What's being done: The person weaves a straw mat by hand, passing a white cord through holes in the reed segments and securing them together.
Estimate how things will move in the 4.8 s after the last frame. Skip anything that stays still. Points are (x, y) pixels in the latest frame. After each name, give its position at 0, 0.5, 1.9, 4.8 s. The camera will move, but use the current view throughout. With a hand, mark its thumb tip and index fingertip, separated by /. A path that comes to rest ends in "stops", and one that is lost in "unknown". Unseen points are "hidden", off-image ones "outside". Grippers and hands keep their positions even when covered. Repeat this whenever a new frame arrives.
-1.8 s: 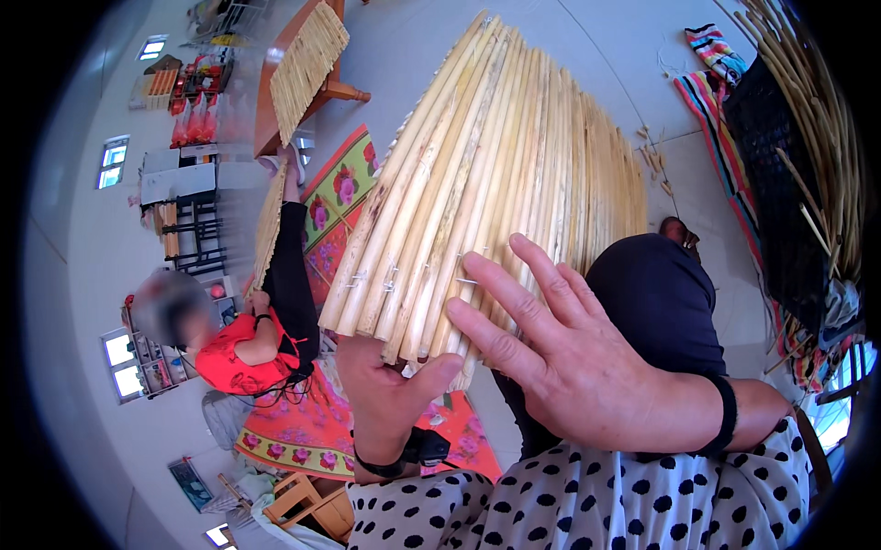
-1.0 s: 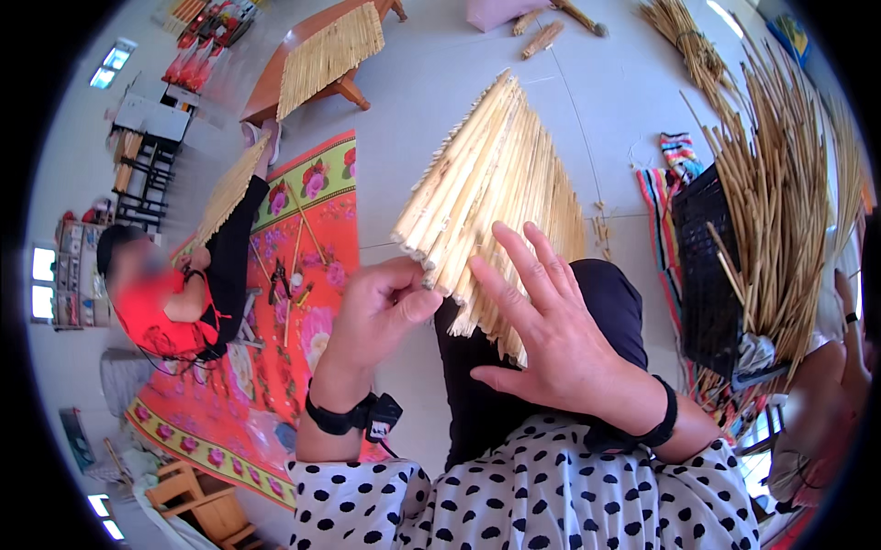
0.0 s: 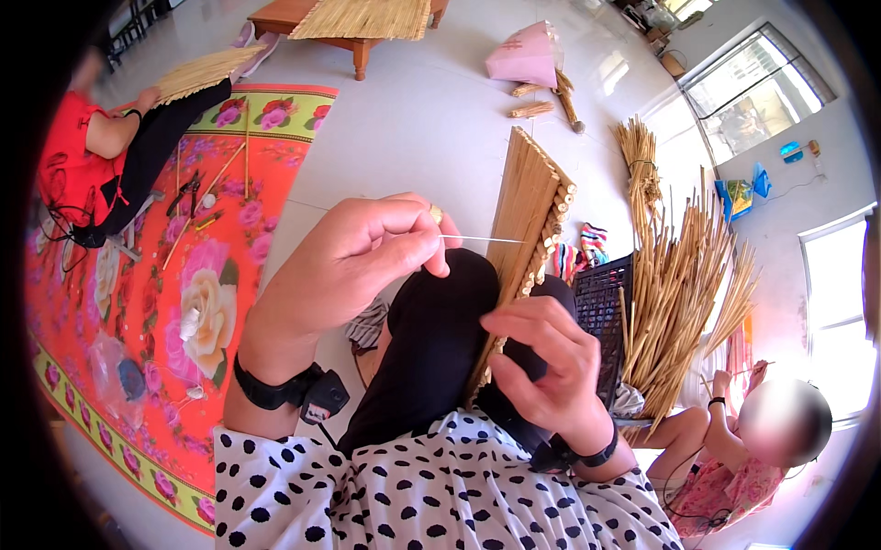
woven reed mat: (526, 234) (520, 264) (520, 264) (527, 215)
needle with white cord: (475, 239) (466, 294) (469, 325) hidden
left hand: (435, 233)/(428, 270) (429, 188)/(426, 156) (421, 353)/(422, 353) unknown
right hand: (494, 357)/(497, 315) (454, 332)/(432, 336) (544, 353)/(555, 321) (515, 281)/(557, 250)

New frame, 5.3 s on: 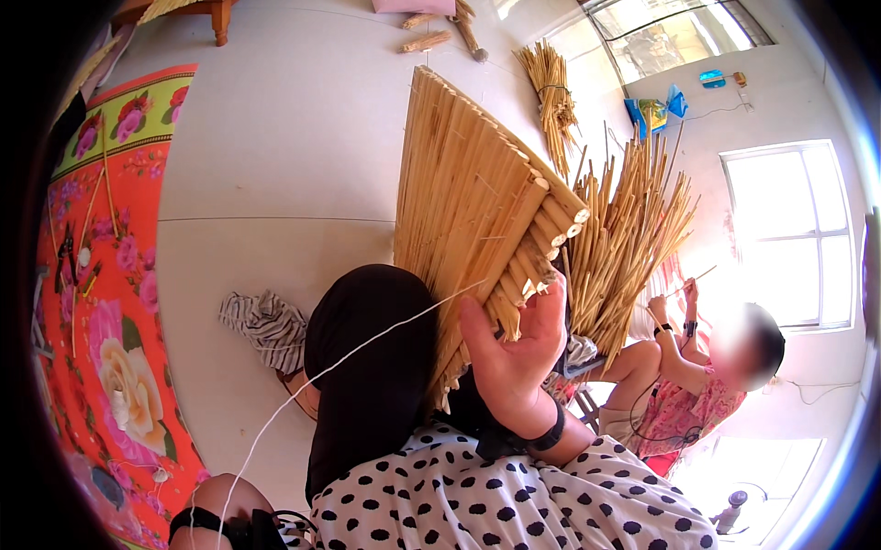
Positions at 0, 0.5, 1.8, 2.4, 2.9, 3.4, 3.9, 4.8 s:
woven reed mat: (471, 220) (465, 215) (469, 207) (473, 205) (472, 208) (453, 200) (454, 199) (457, 205)
needle with white cord: hidden hidden (470, 286) (474, 284) (455, 277) (383, 292) (387, 244) (415, 283)
right hand: (461, 301)/(517, 255) (462, 302)/(505, 262) (478, 314)/(500, 291) (477, 315)/(501, 293) (466, 316)/(493, 280) (436, 326)/(470, 246) (438, 340)/(481, 245) (429, 317)/(476, 242)

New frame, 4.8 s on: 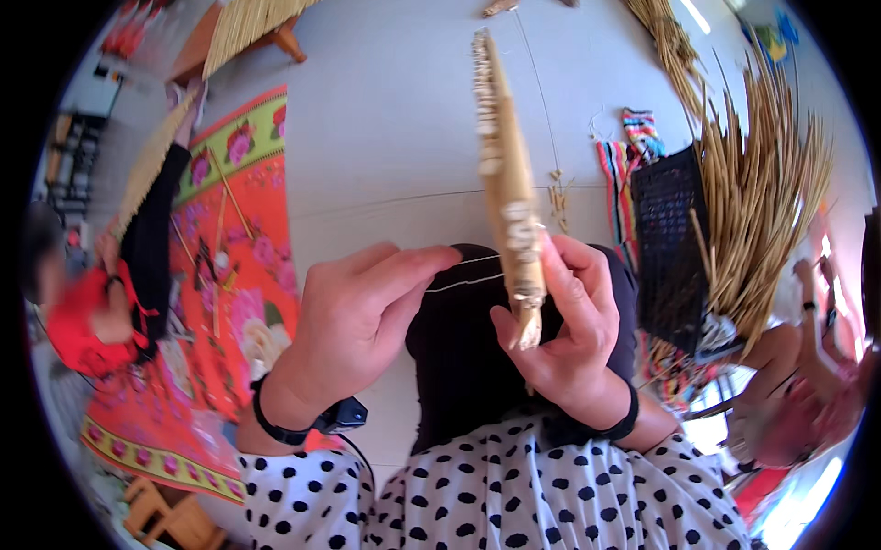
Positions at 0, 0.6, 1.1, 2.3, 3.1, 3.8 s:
woven reed mat: (507, 192) (560, 188) (558, 183) (490, 173) (496, 169) (507, 167)
needle with white cord: (468, 279) (503, 271) (497, 278) (478, 239) (480, 233) (465, 234)
left hand: (419, 280)/(448, 257) (458, 289)/(476, 267) (451, 298)/(476, 273) (400, 278)/(410, 246) (417, 269)/(433, 240) (400, 282)/(406, 241)
right hand: (500, 307)/(531, 232) (549, 316)/(585, 261) (551, 326)/(581, 275) (486, 328)/(495, 238) (486, 327)/(494, 236) (481, 322)/(508, 225)

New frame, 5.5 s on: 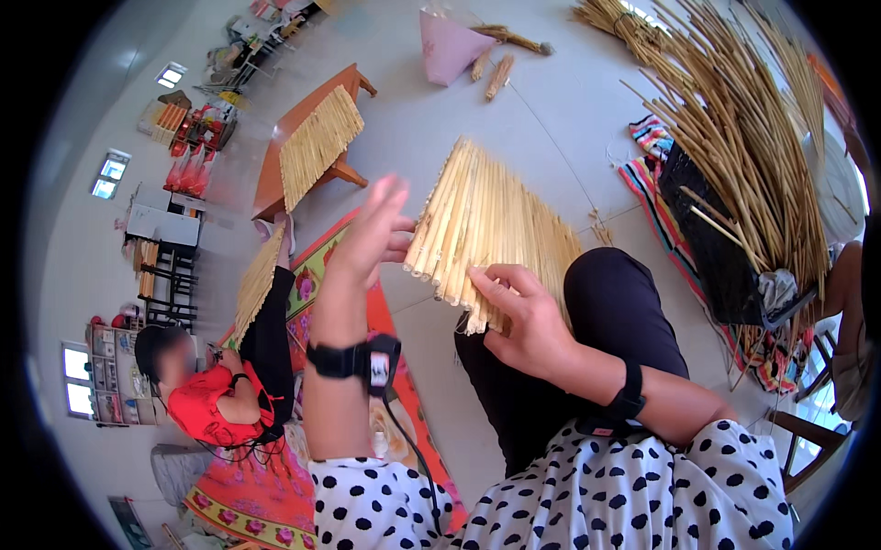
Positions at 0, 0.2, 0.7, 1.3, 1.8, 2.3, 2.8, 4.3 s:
woven reed mat: (489, 234) (491, 261) (483, 214) (556, 220) (546, 290) (545, 283) (533, 252) (545, 275)
needle with white cord: (458, 327) (458, 327) (458, 327) hidden hidden (575, 340) hidden (584, 334)
left hand: (411, 201)/(394, 189) (428, 235)/(410, 195) (430, 300)/(414, 278) (555, 321)/(580, 305) (471, 356)/(476, 351) (564, 346)/(552, 347) (582, 359)/(567, 368) (468, 345)/(464, 344)
right hand: (495, 328)/(472, 273) (490, 342)/(459, 296) (517, 350)/(527, 313) (557, 321)/(575, 285) (559, 394)/(572, 353) (607, 374)/(613, 334) (584, 360)/(621, 359) (633, 327)/(662, 338)

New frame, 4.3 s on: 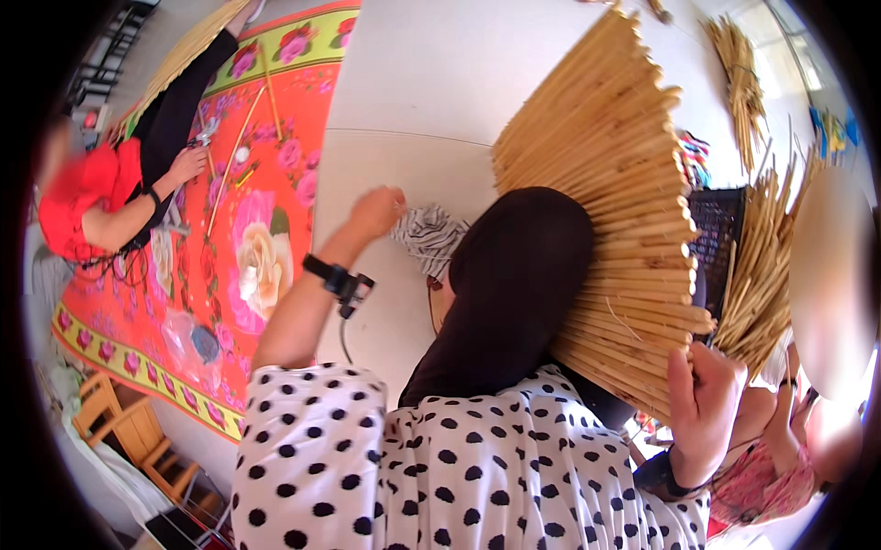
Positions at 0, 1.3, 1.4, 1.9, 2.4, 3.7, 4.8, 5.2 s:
woven reed mat: (613, 220) (632, 222) (633, 229) (645, 224) (657, 203) (658, 243) (630, 242) (637, 254)
needle with white cord: (622, 319) (622, 319) (622, 319) (622, 319) (622, 319) (622, 319) (545, 306) (532, 294)
grey striped cloth: (429, 234) (419, 222) (415, 233) (568, 317) (492, 328) (426, 259) (430, 238) (430, 238)
left hand: (408, 209)/(402, 205) (397, 192)/(402, 197) (389, 201)/(397, 205) (615, 336)/(622, 335) (606, 340)/(584, 332) (432, 233)/(437, 229) (437, 274)/(450, 266) (455, 300)/(453, 257)
right hand: (677, 353)/(692, 382) (663, 337)/(674, 365) (661, 336)/(670, 363) (650, 335)/(655, 355) (637, 340)/(634, 358) (629, 375)/(640, 381) (642, 365)/(656, 359) (607, 388)/(647, 360)

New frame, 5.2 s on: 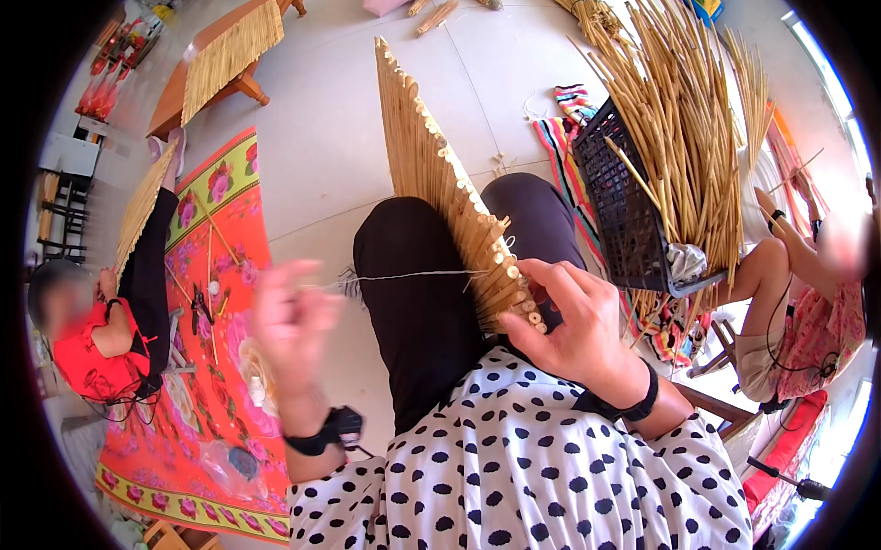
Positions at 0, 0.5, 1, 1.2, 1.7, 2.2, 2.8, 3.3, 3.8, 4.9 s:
woven reed mat: (443, 192) (463, 189) (445, 181) (427, 182) (401, 192) (417, 189) (401, 199) (419, 158) (395, 163) (408, 163)
needle with white cord: (406, 275) (436, 292) (414, 288) (388, 302) (333, 293) (316, 305) (369, 308) (427, 201) (446, 212) (462, 202)
left hand: (327, 295)/(309, 265) (426, 304)/(420, 303) (379, 276)/(388, 311) (367, 302)/(381, 314) (277, 275)/(293, 310) (263, 275)/(283, 310) (350, 324)/(357, 346) (385, 140)/(414, 160) (412, 224)/(428, 238) (424, 223)/(428, 232)
right hand: (505, 315)/(522, 268) (506, 335)/(521, 264) (492, 343)/(492, 249) (487, 343)/(480, 254) (469, 351)/(444, 285) (462, 351)/(434, 295) (425, 366)/(419, 277) (483, 223)/(499, 174) (501, 174)/(516, 148) (494, 165)/(547, 167)

